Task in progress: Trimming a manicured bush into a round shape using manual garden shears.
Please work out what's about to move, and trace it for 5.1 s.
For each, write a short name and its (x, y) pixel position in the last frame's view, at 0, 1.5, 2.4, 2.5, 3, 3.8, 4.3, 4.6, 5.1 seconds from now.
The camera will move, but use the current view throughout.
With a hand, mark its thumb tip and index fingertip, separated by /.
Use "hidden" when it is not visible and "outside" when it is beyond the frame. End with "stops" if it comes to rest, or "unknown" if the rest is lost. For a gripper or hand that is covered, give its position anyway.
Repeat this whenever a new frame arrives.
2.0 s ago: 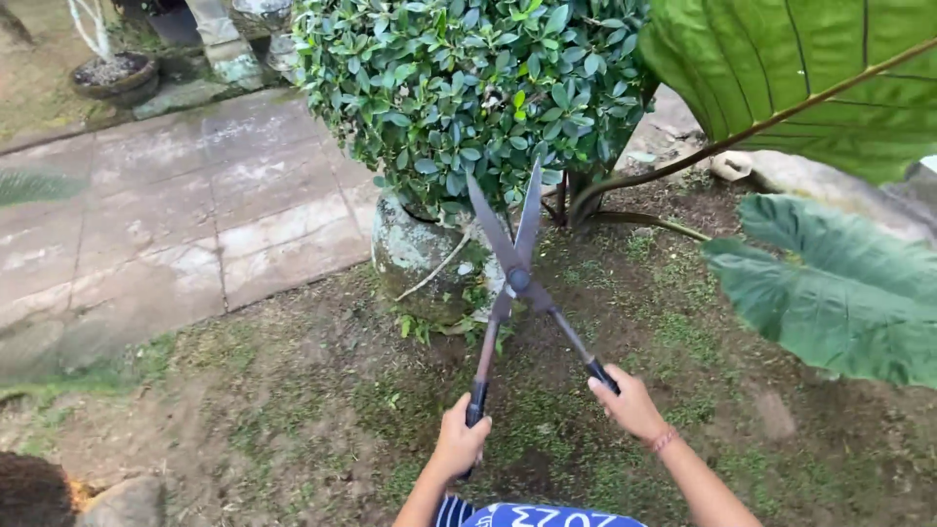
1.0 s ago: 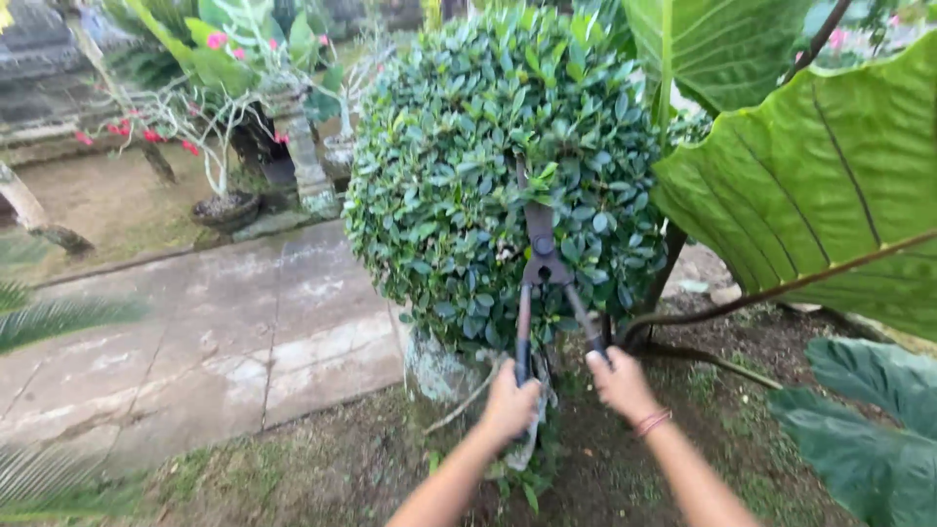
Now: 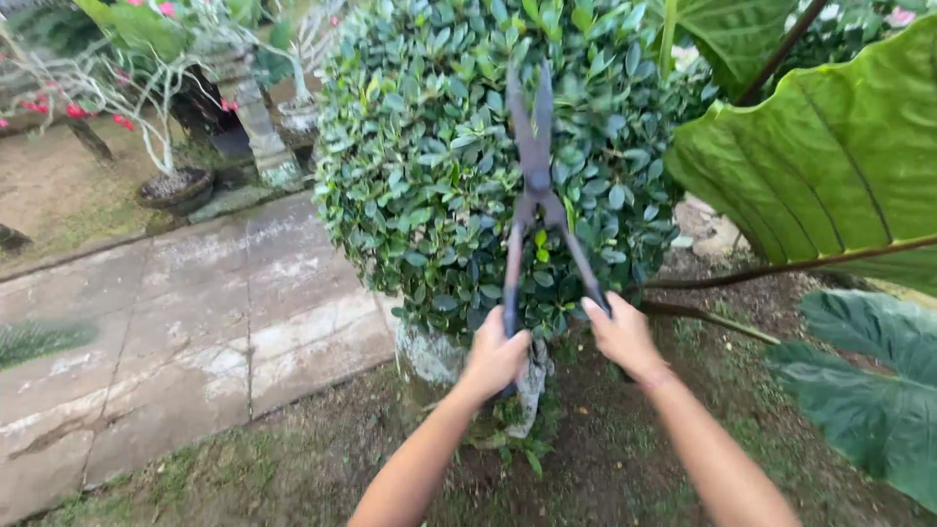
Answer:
metal hedge shears with black handles: (539, 181) (605, 59) (607, 40) (598, 22) (608, 25) (574, 8) outside outside outside
left hand: (529, 333)/(519, 323) (600, 197)/(588, 193) (564, 138)/(555, 143) (607, 132)/(597, 133) (556, 116)/(546, 119) (510, 105)/(501, 107) (550, 68)/(541, 70) (508, 20)/(501, 26) outside/(467, 14)
right hand: (586, 304)/(596, 318) (637, 177)/(640, 190) (660, 145)/(669, 162) (629, 137)/(636, 152) (657, 132)/(663, 150) (657, 100)/(662, 119) (623, 52)/(628, 72) (614, 17)/(618, 45) outside/(665, 9)

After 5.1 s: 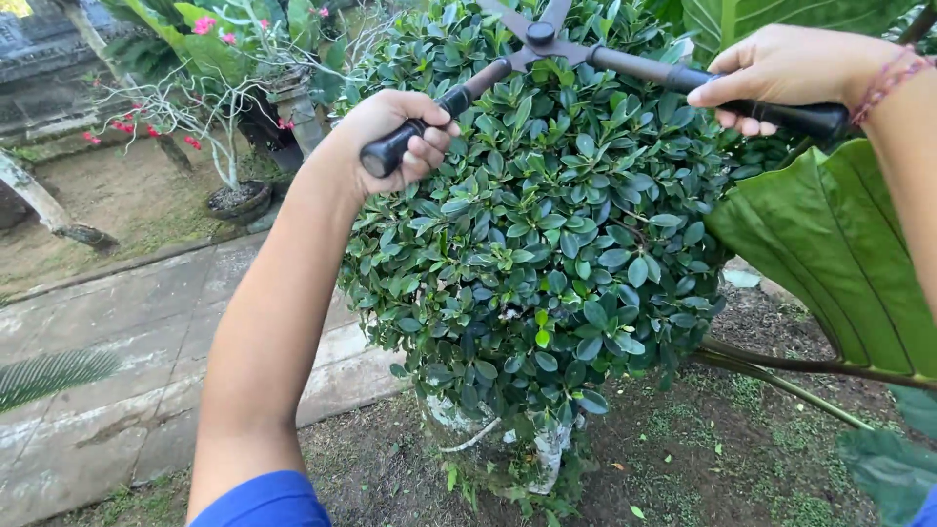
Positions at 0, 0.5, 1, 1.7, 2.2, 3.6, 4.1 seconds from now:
metal hedge shears with black handles: (540, 34) (545, 43) (559, 13) (570, 18) (526, 4) (504, 64) (511, 38)
left hand: (440, 115)/(445, 129) (471, 72)/(471, 87) (441, 78)/(454, 100) (471, 94)/(474, 107) (528, 114)/(522, 113) (516, 151)/(509, 152) (408, 118)/(414, 134)
right hand: (693, 103)/(708, 115) (686, 49)/(705, 64) (756, 17)/(789, 19) (726, 48)/(754, 52) (616, 85)/(644, 83) (570, 131)/(588, 140) (700, 53)/(731, 59)

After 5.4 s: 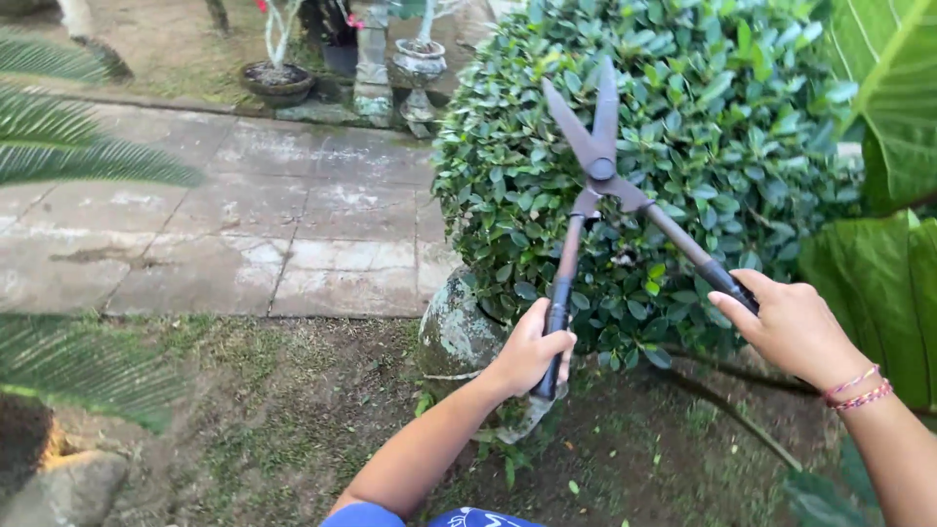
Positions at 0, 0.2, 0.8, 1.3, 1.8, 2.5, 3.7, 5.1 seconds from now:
metal hedge shears with black handles: (602, 171) (604, 166) (553, 161) (525, 205) (450, 280) (409, 281) (388, 255) (363, 232)
left hand: (572, 336)/(562, 321) (575, 313)/(567, 302) (540, 319)/(533, 307) (543, 366)/(536, 350) (486, 470)/(481, 441) (442, 437)/(444, 414) (424, 419)/(424, 403) (380, 380)/(388, 362)
right hand: (716, 302)/(729, 283) (721, 277)/(730, 260) (688, 243)/(707, 237) (637, 324)/(667, 304) (574, 415)/(570, 393) (519, 313)/(522, 314) (476, 336)/(488, 340) (437, 284)/(446, 291)

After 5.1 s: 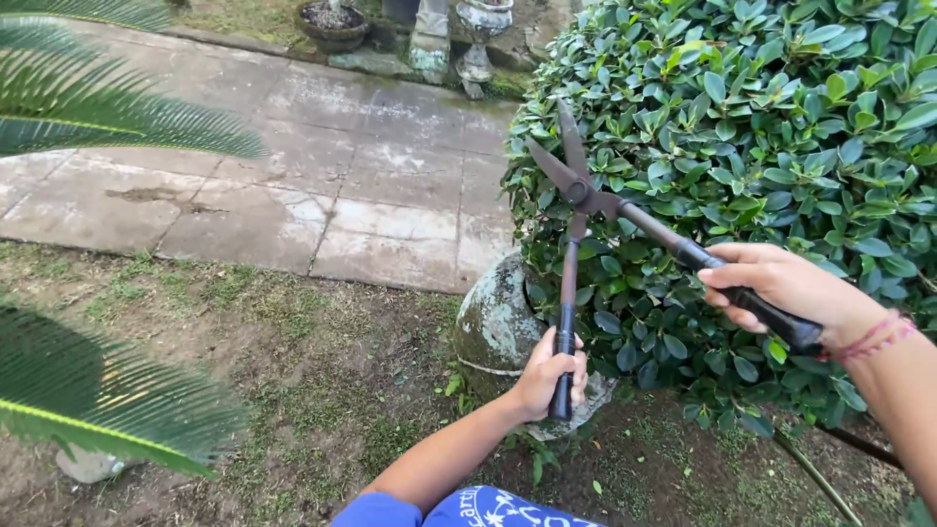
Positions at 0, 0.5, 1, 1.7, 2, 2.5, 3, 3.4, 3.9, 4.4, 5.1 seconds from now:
metal hedge shears with black handles: (578, 193) (571, 167) (551, 160) (534, 134) (519, 213) (544, 246) (534, 233) (520, 208) (491, 290) (526, 351) (592, 349)
left hand: (575, 363)/(578, 342) (543, 343)/(547, 323) (550, 303)/(553, 290) (536, 271)/(538, 263) (494, 374)/(498, 355) (544, 392)/(546, 381) (540, 365)/(541, 356) (538, 327)/(538, 322) (490, 426)/(490, 418) (589, 500)/(576, 502) (652, 502)/(640, 501)
right hand: (702, 274)/(706, 283) (709, 234)/(719, 259) (598, 255)/(604, 260) (567, 233)/(571, 239) (614, 301)/(613, 300) (600, 319)/(607, 324) (564, 312)/(572, 318) (533, 298)/(537, 302) (553, 354)/(561, 355) (607, 474)/(596, 455) (691, 454)/(698, 453)

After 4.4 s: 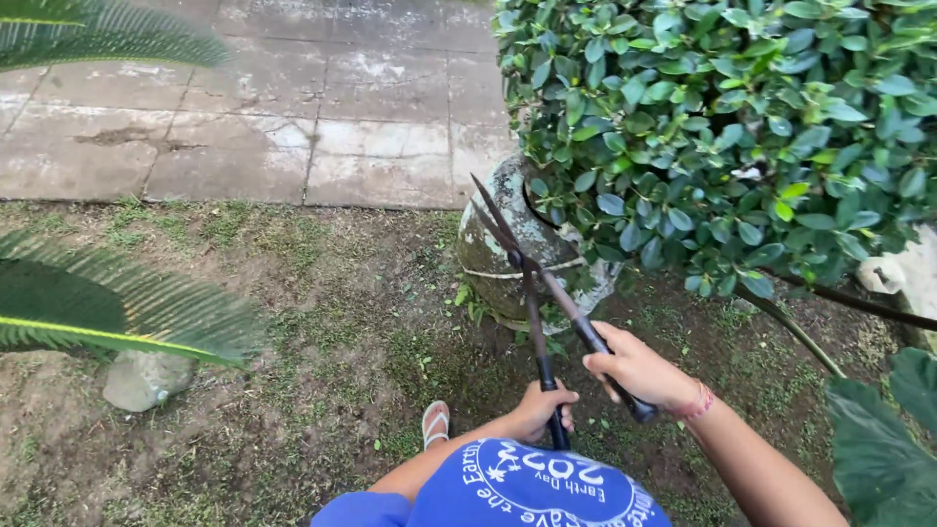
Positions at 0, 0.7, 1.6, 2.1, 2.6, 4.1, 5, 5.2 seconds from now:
metal hedge shears with black handles: (517, 258) (581, 253) (542, 226) (551, 205) (530, 168) outside outside outside
left hand: (577, 394)/(565, 396) (635, 394)/(624, 393) (610, 353)/(606, 351) (590, 356)/(581, 346) (578, 298)/(576, 301) (407, 58)/(404, 56) outside outside
right hand: (587, 363)/(579, 348) (669, 343)/(676, 342) (600, 332)/(595, 320) (642, 284)/(647, 281) (579, 268)/(576, 262) (419, 24)/(439, 14) (446, 3)/(451, 8) outside

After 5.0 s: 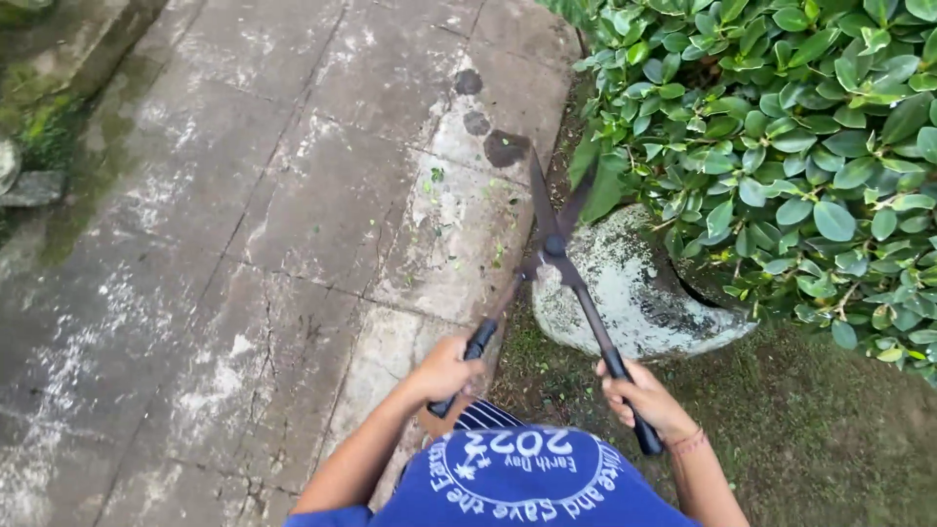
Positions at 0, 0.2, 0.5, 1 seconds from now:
metal hedge shears with black handles: (553, 246) (540, 193) (578, 129) (595, 88)
left hand: (482, 365)/(476, 362) (486, 332)/(483, 328) (546, 264)/(541, 268) (553, 226)/(553, 224)
right hand: (605, 386)/(597, 375) (613, 336)/(602, 315) (619, 255)/(617, 222) (580, 198)/(593, 176)

